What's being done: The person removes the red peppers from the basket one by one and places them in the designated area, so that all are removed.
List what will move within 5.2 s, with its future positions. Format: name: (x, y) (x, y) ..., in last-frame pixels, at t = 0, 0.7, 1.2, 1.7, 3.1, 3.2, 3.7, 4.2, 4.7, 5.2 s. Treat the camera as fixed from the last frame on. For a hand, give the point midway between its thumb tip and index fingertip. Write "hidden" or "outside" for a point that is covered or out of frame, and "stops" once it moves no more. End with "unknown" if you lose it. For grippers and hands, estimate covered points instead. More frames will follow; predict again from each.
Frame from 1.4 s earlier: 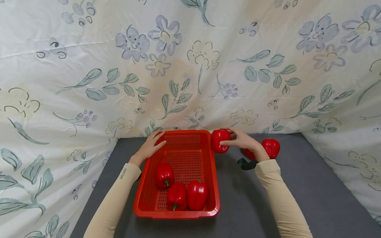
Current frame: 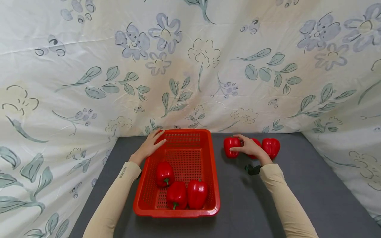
right hand: (234, 143) (233, 145) (233, 143) (230, 137) (197, 134) (195, 135) (187, 140) (177, 150) (172, 157) (169, 163)

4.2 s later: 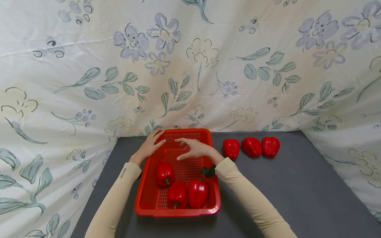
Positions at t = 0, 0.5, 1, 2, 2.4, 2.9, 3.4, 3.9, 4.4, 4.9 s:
red bell pepper: (166, 174) (166, 174) (166, 174) (165, 174) (165, 173) (171, 166) (177, 160) (184, 157) (192, 152) (201, 149)
right hand: (177, 150) (172, 157) (169, 163) (164, 170) (165, 169) (170, 161) (177, 156) (186, 153) (195, 148) (204, 146)

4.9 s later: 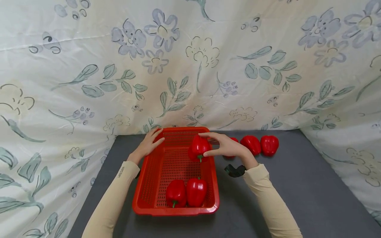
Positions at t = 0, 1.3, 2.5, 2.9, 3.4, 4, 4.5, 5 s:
red bell pepper: (200, 148) (226, 146) (250, 156) (258, 159) (266, 164) (276, 165) (278, 163) (279, 162)
right hand: (203, 145) (233, 144) (257, 153) (265, 155) (273, 160) (282, 161) (284, 159) (285, 157)

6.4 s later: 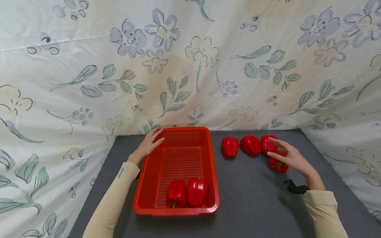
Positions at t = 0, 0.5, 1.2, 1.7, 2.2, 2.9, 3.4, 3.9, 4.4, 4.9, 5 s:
right hand: (272, 146) (258, 144) (236, 147) (221, 149) (206, 156) (192, 169) (189, 182) (190, 188) (192, 189) stops

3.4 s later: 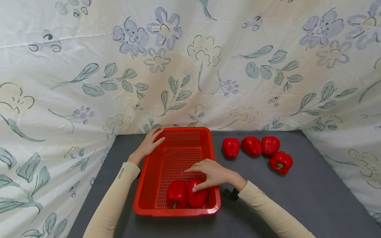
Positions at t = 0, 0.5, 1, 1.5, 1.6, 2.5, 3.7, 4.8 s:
red bell pepper: (198, 194) (198, 194) (198, 193) (198, 193) (198, 193) (198, 187) (206, 174) (230, 165)
right hand: (190, 182) (191, 188) (193, 189) (194, 189) (194, 190) (195, 183) (206, 169) (232, 161)

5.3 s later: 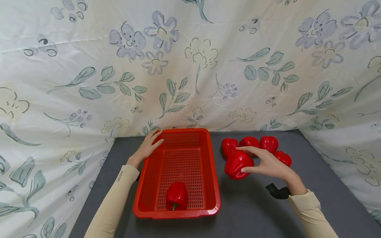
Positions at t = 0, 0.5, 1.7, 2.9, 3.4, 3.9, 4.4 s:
red bell pepper: (239, 165) (246, 166) (257, 167) stops
right hand: (242, 162) (249, 162) (260, 163) (262, 156) (256, 152) (246, 150) (233, 148)

